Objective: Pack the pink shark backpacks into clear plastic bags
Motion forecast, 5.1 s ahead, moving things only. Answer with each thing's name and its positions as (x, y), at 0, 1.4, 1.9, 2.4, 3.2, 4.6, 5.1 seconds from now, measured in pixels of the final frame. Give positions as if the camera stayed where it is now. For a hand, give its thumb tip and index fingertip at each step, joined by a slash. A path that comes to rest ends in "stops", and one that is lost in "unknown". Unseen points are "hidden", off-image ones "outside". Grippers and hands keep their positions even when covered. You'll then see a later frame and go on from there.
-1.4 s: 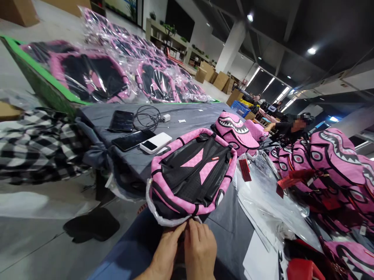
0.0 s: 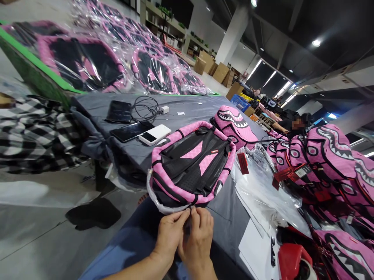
pink shark backpack: (193, 163) hidden hidden hidden (195, 161) (199, 179) (201, 169)
clear plastic bag: (266, 185) (266, 185) (266, 185) (266, 185) (266, 185) (266, 185) (265, 197)
right hand: (187, 221)/(191, 207) (278, 267)/(273, 268) outside (252, 253)/(244, 264) (199, 214)/(195, 216) (232, 216)/(235, 220) (249, 178)/(251, 179)

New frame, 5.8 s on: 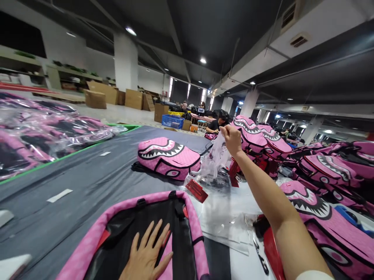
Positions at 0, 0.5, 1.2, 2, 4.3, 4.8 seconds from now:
clear plastic bag: (215, 175) (200, 260) outside outside hidden hidden
left hand: (169, 251)/(170, 227) (173, 223)/(198, 222) (189, 279)/outside (166, 268)/(181, 259) unknown
right hand: (220, 127)/(221, 135) (221, 262)/(224, 263) outside unknown

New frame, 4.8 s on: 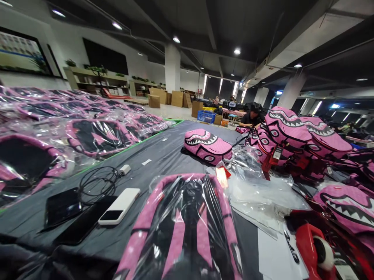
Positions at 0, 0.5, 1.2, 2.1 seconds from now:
clear plastic bag: hidden (182, 223) (180, 217) (184, 209)

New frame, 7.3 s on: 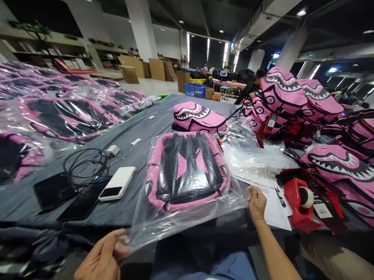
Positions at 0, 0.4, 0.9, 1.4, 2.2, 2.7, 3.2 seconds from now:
left hand: (114, 233)/(119, 231) (175, 221)/(169, 212) (182, 208)/(183, 209) (187, 200)/(182, 208) (186, 204)/(183, 206) (185, 203)/(178, 206) unknown
right hand: (253, 186)/(248, 191) (254, 186)/(249, 192) (255, 186)/(249, 191) (249, 180)/(245, 188) (324, 218)/(324, 225) (313, 210)/(316, 217) (272, 217)/(274, 230)

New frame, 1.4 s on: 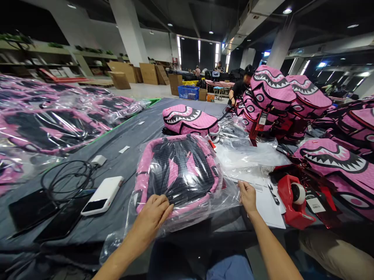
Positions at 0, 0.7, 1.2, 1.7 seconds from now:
pink shark backpack: (178, 173) (170, 175) stops
right hand: (239, 180)/(237, 188) (315, 212)/(317, 219) (305, 205)/(309, 212) (262, 216)/(266, 230)

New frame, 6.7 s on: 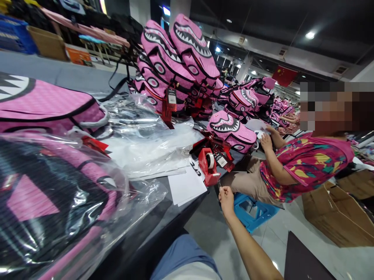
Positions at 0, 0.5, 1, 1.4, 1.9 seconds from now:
right hand: (219, 187)/(222, 192) (170, 228)/(176, 231) unknown

